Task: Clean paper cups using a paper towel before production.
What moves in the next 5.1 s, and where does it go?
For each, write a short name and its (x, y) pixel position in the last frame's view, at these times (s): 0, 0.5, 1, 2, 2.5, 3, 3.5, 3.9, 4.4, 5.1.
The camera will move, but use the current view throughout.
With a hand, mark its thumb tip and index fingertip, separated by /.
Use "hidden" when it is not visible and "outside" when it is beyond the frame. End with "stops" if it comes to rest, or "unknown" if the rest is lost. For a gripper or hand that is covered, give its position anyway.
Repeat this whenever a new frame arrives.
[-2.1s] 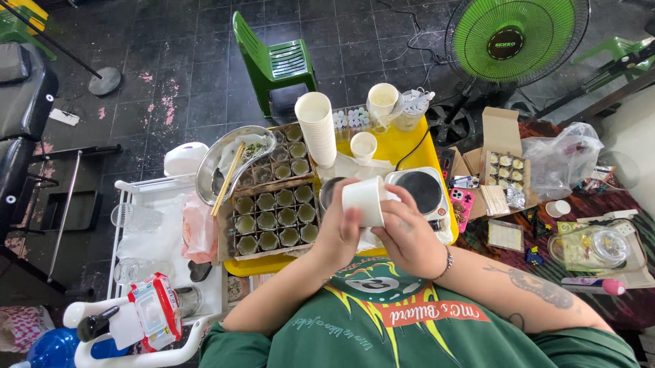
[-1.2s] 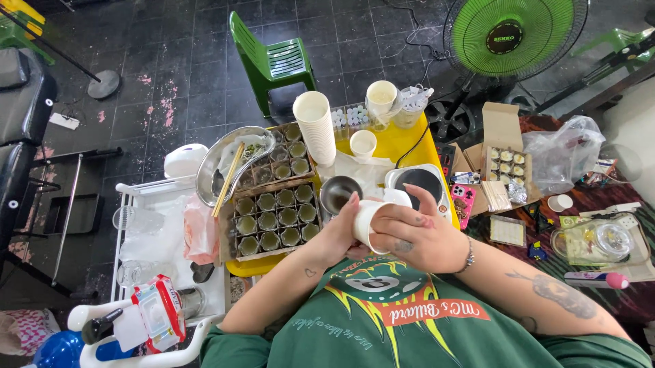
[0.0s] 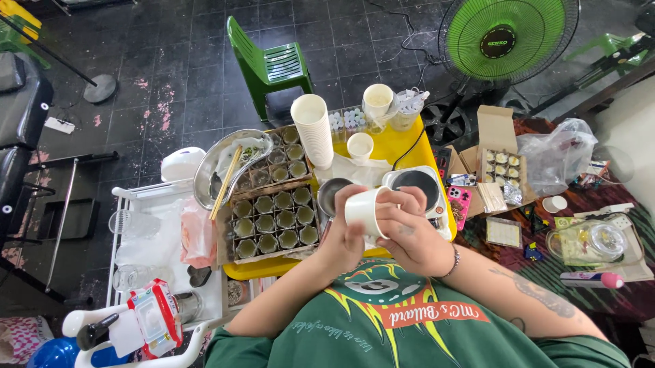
white paper cup: (367, 213) (377, 233) (365, 208) (382, 231) (390, 218) (394, 224) (399, 230) (407, 228) (387, 226) (401, 233)
crumpled white paper towel: hidden (393, 230) (400, 223) (414, 207) (400, 228) (398, 215) (396, 204) (404, 203) (397, 204) (389, 206)
left hand: (359, 228)/(361, 190) (362, 205)/(388, 214) (360, 211)/(362, 188) (393, 241)/(387, 236) (388, 233)/(382, 233) (384, 234)/(388, 222) (388, 252)/(384, 247) (390, 258)/(402, 249) (393, 245)/(395, 227) (381, 249)/(393, 252)
right hand: (379, 240)/(371, 228) (420, 243)/(394, 239) (404, 237)/(378, 228) (399, 210)/(419, 200) (393, 212)/(392, 195) (387, 237)/(379, 225) (406, 198)/(388, 204) (415, 201)/(394, 201) (396, 235)/(389, 218) (409, 203)/(390, 202)

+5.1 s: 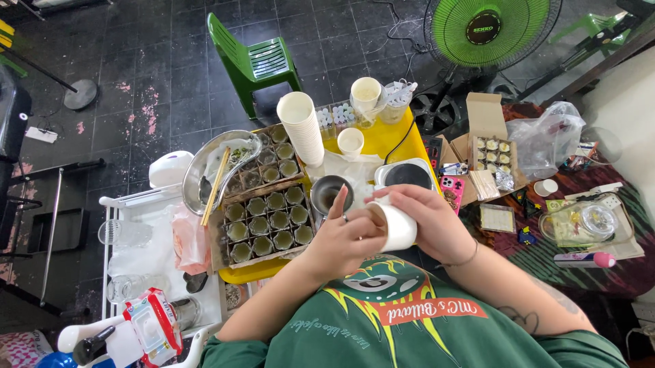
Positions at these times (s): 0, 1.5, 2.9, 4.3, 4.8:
white paper cup: (392, 226) (290, 103) stops
white paper cup: (350, 142) (350, 138) (342, 162) (366, 157) (352, 157)
crumpled white paper towel: (377, 199) (407, 217) (407, 217) hidden (404, 223)
left hand: (372, 243)/(384, 246) (349, 151)/(356, 146) (351, 175)/(344, 150) (369, 175)/(368, 139) (361, 174)/(342, 137)
right hand: (397, 196)/(378, 196) (457, 227)/(449, 217) (386, 224)/(390, 184) (363, 223)/(372, 195) (392, 217)/(400, 177)

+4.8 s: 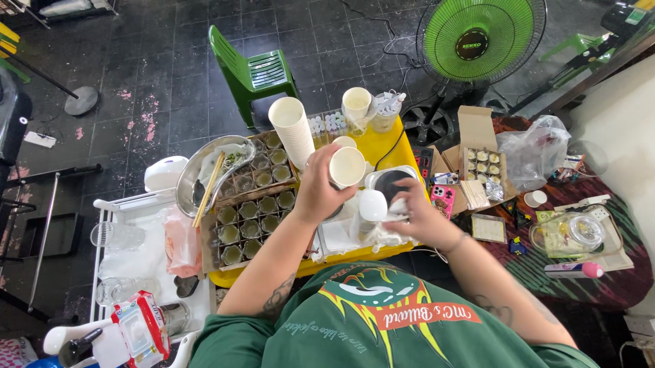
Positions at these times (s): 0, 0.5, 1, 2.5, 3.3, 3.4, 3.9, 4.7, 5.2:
white paper cup: (346, 168) (355, 241) (315, 235) (304, 225) (301, 222) (309, 222) (339, 216) (353, 211) (361, 198)
crumpled white paper towel: (394, 233) (353, 236) hidden (266, 263) (286, 254) hidden hidden hidden (388, 217)
left hand: (355, 184)/(336, 148) (356, 266)/(360, 213) (329, 254)/(312, 219) (285, 213)/(302, 203) (296, 226)/(297, 203) (292, 215)/(306, 202) (320, 197)/(341, 200) (329, 191)/(352, 192) (376, 215)/(349, 182)
right hand: (385, 228)/(393, 188) (372, 239)/(365, 230) (334, 245)/(331, 243) (303, 258)/(294, 242) (305, 259)/(296, 235) (315, 258)/(306, 242) (357, 238)/(338, 234) (374, 227)/(356, 223) (379, 227)/(366, 213)

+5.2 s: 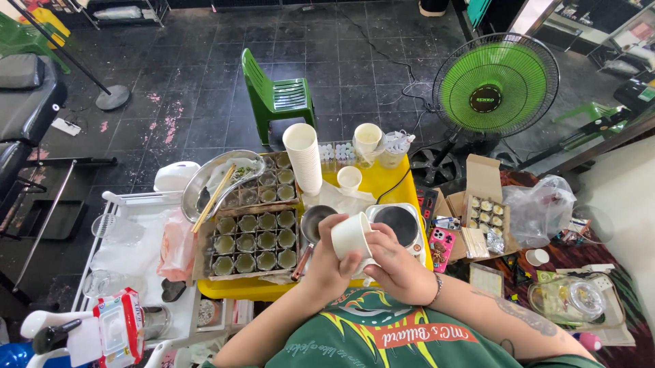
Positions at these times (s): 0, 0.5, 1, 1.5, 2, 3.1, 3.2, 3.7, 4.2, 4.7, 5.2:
white paper cup: (352, 237) (368, 243) (359, 251) (366, 238) (390, 266) (401, 255) (389, 250) (366, 256) (364, 268) (296, 127) (300, 134)
crumpled white paper towel: (366, 266) hidden hidden hidden hidden (388, 224) (387, 227) (364, 231) (384, 248) (403, 263) (420, 260)
left hand: (364, 257)/(343, 219) (360, 246)/(364, 222) (335, 229)/(353, 225) (381, 266)/(358, 228) (370, 250)/(381, 231) (393, 280)/(394, 275) (386, 273)/(385, 266) (358, 271)/(355, 265) (347, 288)/(354, 288) (294, 147)/(303, 140) (308, 153)/(307, 144)
right hand: (365, 269)/(354, 253) (378, 269)/(372, 261) (381, 267)/(361, 265) (377, 265)/(368, 256) (402, 294)/(405, 276) (402, 229)/(395, 234) (403, 233)/(400, 234) (379, 241)/(376, 236) (372, 241)/(359, 247) (416, 256)/(406, 257) (436, 254)/(424, 253)

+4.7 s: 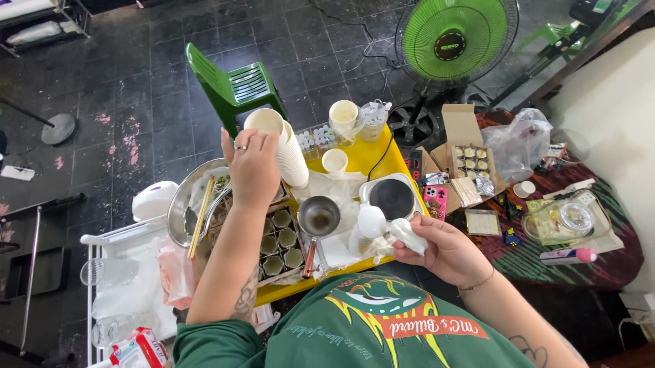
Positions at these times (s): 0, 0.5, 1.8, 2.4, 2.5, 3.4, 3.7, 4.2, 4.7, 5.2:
white paper cup: (264, 127) (271, 132) (278, 134) stops
white paper cup: (335, 162) (335, 162) (339, 156) (342, 188) (346, 187) (357, 182) (346, 177) (352, 218) (351, 240) (344, 231)
crumpled white paper towel: (407, 236) (422, 228) (426, 244) hidden hidden hidden hidden (407, 209) hidden hidden
left hand: (268, 148)/(275, 138) (284, 150)/(279, 140) (350, 171)/(345, 163) (351, 198)/(340, 169) (355, 199)/(345, 166) (361, 196)/(360, 165) (356, 191)/(342, 156) (365, 242)/(338, 201) (361, 254)/(350, 218) (366, 255)/(343, 223)
right hand: (418, 227)/(409, 229) (436, 218)/(424, 220) (436, 233)/(430, 233) (362, 246)/(370, 190) (357, 245)/(363, 191) (355, 243)/(362, 205) (360, 250)/(365, 201) (413, 215)/(416, 193) (384, 259)/(366, 256) (385, 259)/(359, 240)

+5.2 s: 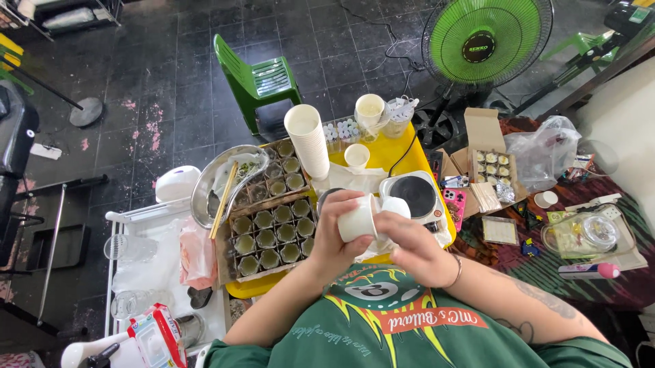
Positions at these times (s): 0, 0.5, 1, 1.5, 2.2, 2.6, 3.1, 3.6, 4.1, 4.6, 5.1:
white paper cup: (357, 219) (360, 222) (362, 226) (365, 221) (361, 214) (351, 218) (349, 236) (347, 226) (351, 230) (362, 232) (368, 216)
crumpled white paper towel: hidden hidden hidden hidden hidden hidden hidden (372, 235) (382, 215) (394, 244) (383, 226)
left hand: (378, 243)/(357, 209) (360, 217)/(364, 204) (360, 221)/(360, 205) (377, 242)/(371, 221) (385, 254)/(353, 200) (337, 211)/(348, 202) (335, 211)/(358, 216) (351, 237)/(342, 210) (365, 252)/(364, 244) (371, 254)/(378, 255) (378, 251)/(372, 227)
right hand: (397, 247)/(372, 228) (372, 252)/(366, 236) (374, 260)/(364, 239) (378, 242)/(371, 231) (376, 237)/(367, 230) (359, 249)/(349, 239) (383, 263)/(361, 247) (373, 243)/(359, 229) (405, 206)/(390, 194) (403, 238)/(378, 213) (395, 225)/(392, 194)

